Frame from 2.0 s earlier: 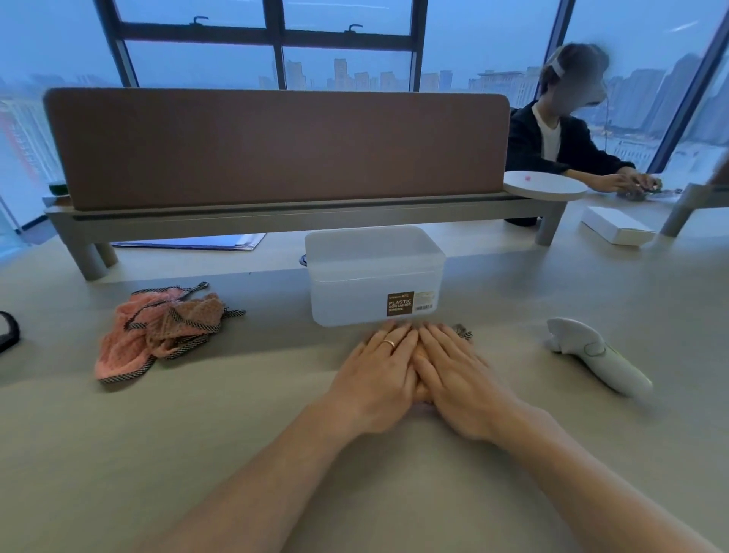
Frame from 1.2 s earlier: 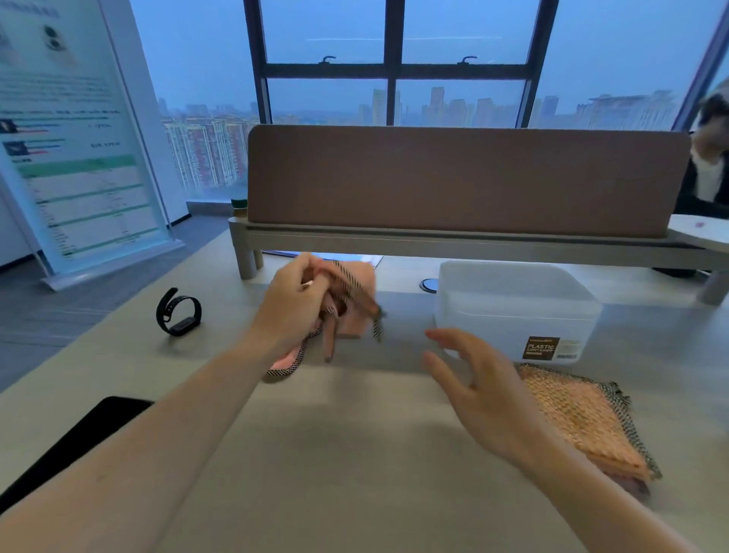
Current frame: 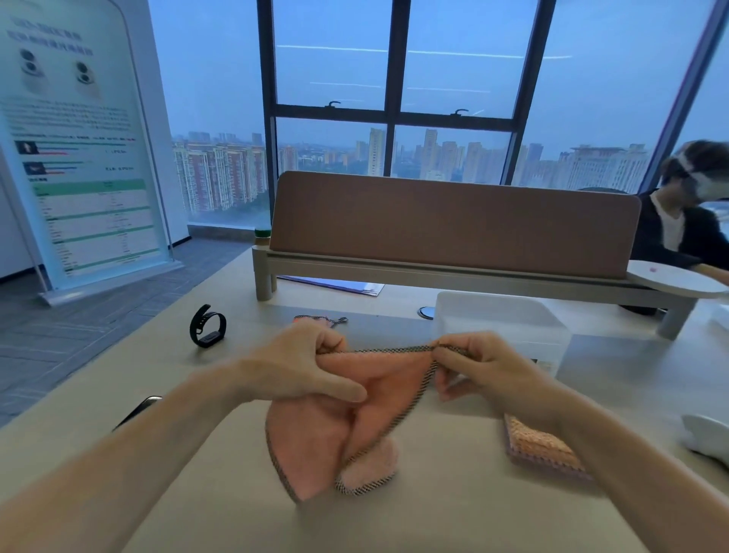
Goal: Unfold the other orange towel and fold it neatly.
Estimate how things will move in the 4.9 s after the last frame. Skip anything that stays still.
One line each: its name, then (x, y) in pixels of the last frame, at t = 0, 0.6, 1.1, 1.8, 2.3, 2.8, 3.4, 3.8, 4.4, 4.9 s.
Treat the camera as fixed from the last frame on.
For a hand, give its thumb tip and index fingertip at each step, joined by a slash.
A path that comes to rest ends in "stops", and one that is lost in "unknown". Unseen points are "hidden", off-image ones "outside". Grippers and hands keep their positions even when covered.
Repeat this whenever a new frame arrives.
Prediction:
salmon-orange towel with checkered trim: (342, 416) (387, 359) (385, 462) (385, 461) (388, 453) (386, 421) (384, 417) (367, 412) (396, 414) (426, 431)
left hand: (370, 393)/(328, 377) (292, 277)/(309, 293) (338, 375)/(333, 360) (308, 529)/(309, 511) (305, 473)/(319, 478) (331, 391)/(329, 389) (328, 380)/(328, 377) (332, 374)/(327, 375) (381, 343)/(378, 343) (456, 386)/(448, 387)
right hand: (435, 355)/(428, 372) (511, 291)/(496, 292) (449, 377)/(447, 358) outside/(453, 523) (470, 491)/(458, 493) (437, 396)/(441, 397) (437, 387)/(445, 389) (370, 418)/(379, 376) (423, 378)/(423, 348) (469, 420)/(465, 405)

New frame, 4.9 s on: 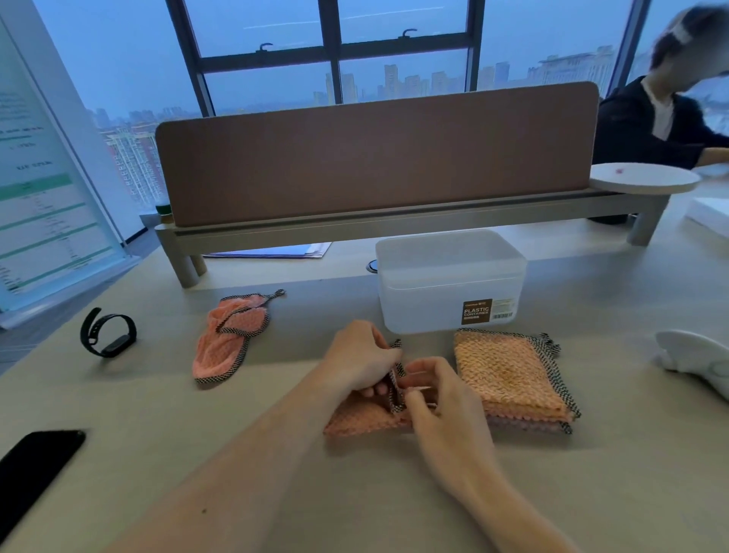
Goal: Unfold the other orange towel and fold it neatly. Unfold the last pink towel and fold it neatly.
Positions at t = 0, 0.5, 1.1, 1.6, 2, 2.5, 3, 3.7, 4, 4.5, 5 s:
salmon-orange towel with checkered trim: (367, 408) (367, 392) (351, 395) (359, 368) (459, 307) (510, 357) (516, 361) (515, 363) (512, 368) (485, 361) (500, 370)
pink towel with checkered trim: (229, 335) (229, 335) (229, 335) (229, 335) (229, 335) (229, 335) (229, 335) (229, 335) (229, 335) (229, 335) (295, 359)
left hand: (399, 349)/(390, 351) (356, 396)/(362, 358) (350, 376)/(321, 367) (345, 343)/(345, 313) (438, 265)/(431, 243) (479, 313)/(468, 296) (491, 323)/(476, 304) (468, 313)/(472, 317) (488, 324)/(481, 300) (364, 347)/(373, 336) (285, 389)/(287, 378)
right hand: (411, 388)/(402, 374) (398, 396)/(398, 353) (357, 389)/(369, 340) (358, 373)/(378, 321) (478, 283)/(520, 259) (536, 325)/(554, 270) (534, 355)/(560, 338) (535, 350)/(544, 340) (521, 320)/(513, 293) (526, 365)/(505, 316) (342, 384)/(353, 356)

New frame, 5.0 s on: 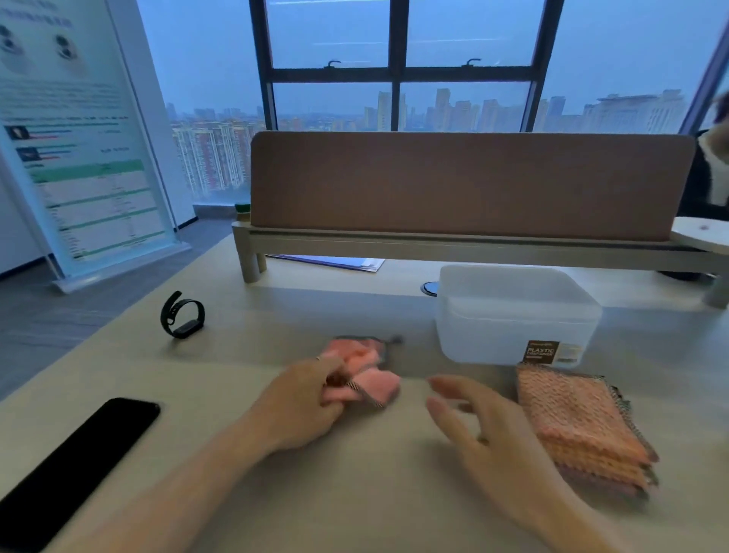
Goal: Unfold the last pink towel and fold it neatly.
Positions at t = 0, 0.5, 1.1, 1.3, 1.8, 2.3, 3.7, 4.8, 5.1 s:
pink towel with checkered trim: (359, 371) (370, 451) (362, 431) (358, 416) (388, 497) (386, 435) (370, 475) (370, 442) (338, 449)
left hand: (347, 399)/(349, 388) (368, 393)/(362, 354) (369, 389)/(356, 382) (392, 371)/(359, 376) (311, 385)/(285, 402) (238, 271)/(249, 290) (243, 531)/(283, 526) (293, 412)/(294, 409) (296, 411)/(288, 413)
right hand: (425, 406)/(424, 379) (390, 389)/(409, 364) (420, 335)/(419, 349) (391, 354)/(390, 303) (543, 329)/(534, 340) (546, 266)/(525, 296) outside/(480, 540) (438, 405)/(441, 399) (348, 455)/(357, 397)

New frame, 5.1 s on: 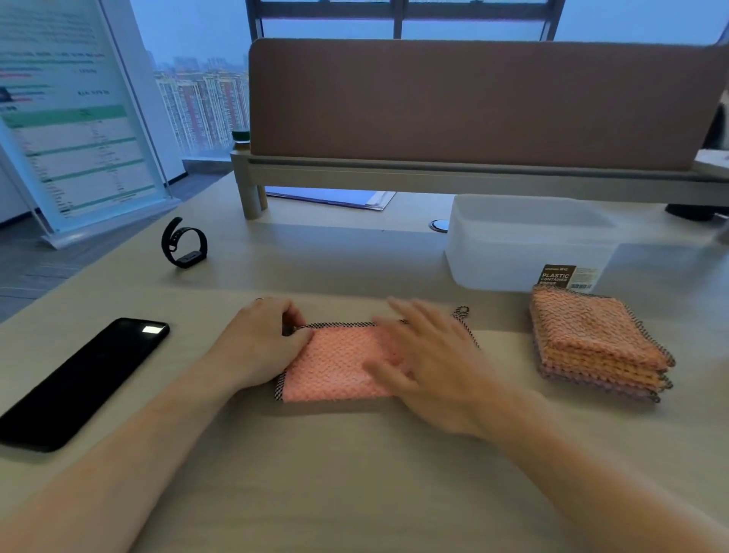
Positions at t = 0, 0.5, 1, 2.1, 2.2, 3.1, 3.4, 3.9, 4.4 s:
pink towel with checkered trim: (353, 363) (361, 357) (432, 360) (436, 358) (438, 359) (435, 347) (429, 352) (426, 349) (440, 355)
left hand: (309, 329)/(302, 329) (319, 308)/(304, 305) (400, 280)/(399, 273) (404, 316)/(408, 312) (403, 314)/(408, 312) (419, 295)/(415, 313) (408, 312)/(396, 311) (396, 305)/(398, 305) (450, 350)/(444, 302)
right hand: (368, 358)/(372, 312) (356, 392)/(375, 312) (506, 312)/(480, 310) (472, 352)/(475, 331) (464, 332)/(475, 321) (465, 296)/(469, 275) (459, 309)/(459, 290) (451, 307)/(455, 287) (436, 316)/(424, 282)

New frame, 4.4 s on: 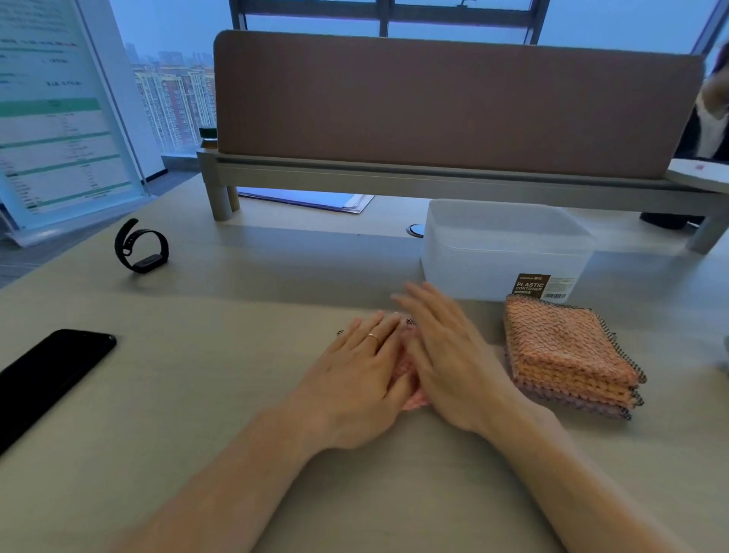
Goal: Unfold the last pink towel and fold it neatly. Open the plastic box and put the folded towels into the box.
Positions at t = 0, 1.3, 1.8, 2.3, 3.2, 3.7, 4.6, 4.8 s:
pink towel with checkered trim: (407, 371) (379, 360) (372, 331) (376, 285) (589, 324) (583, 334) stops
left hand: (417, 366)/(413, 313) (370, 319)/(360, 316) (361, 296)/(381, 286) (353, 279)/(368, 230) (555, 327)/(541, 281) (552, 284)/(532, 254) (401, 262)/(408, 243) (390, 242)/(380, 233)
right hand: (403, 330)/(393, 292) (381, 362)/(389, 310) (396, 350)/(412, 304) (413, 286)/(453, 209) (608, 344)/(594, 294) (598, 301)/(599, 263) (636, 230)/(629, 224) (578, 209)/(569, 241)

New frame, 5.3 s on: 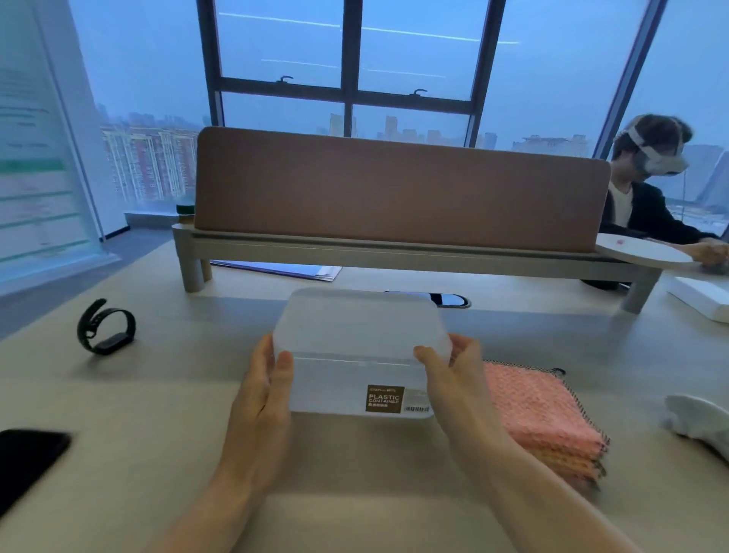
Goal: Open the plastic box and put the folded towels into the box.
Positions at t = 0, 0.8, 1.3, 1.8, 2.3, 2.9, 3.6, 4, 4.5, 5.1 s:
salmon-orange towel with checkered trim: (558, 456) (558, 456) (558, 456) (558, 456) (544, 446) (529, 436) (580, 364) (382, 372) hidden hidden
pink towel with checkered trim: (538, 408) (538, 408) (538, 408) (538, 408) (534, 402) (530, 395) (573, 317) (381, 321) (353, 387) (340, 398)
stack of folded yellow-orange and mauve towels: (567, 472) (567, 472) (567, 472) (567, 472) (545, 464) (522, 455) (562, 387) (379, 394) hidden hidden
translucent plastic box with hinged lid: (360, 353) (371, 422) (368, 415) (372, 426) (372, 426) (372, 426) (372, 426) (372, 426) (372, 426) (358, 435)
left hand: (284, 348)/(294, 328) (270, 298)/(298, 281) (288, 304)/(314, 323) (278, 254)/(272, 233) (526, 394)/(506, 375) (529, 393)/(531, 406) (542, 310)/(544, 320) (366, 322)/(354, 324) (327, 388)/(314, 322) (269, 362)/(303, 357)
right hand: (420, 345)/(439, 335) (490, 286)/(450, 285) (434, 280)/(424, 292) (508, 329)/(501, 304) (524, 431)/(514, 371) (547, 406)/(538, 368) (650, 311)/(588, 326) (394, 335)/(425, 314) (358, 415)/(406, 327) (367, 408)/(395, 412)

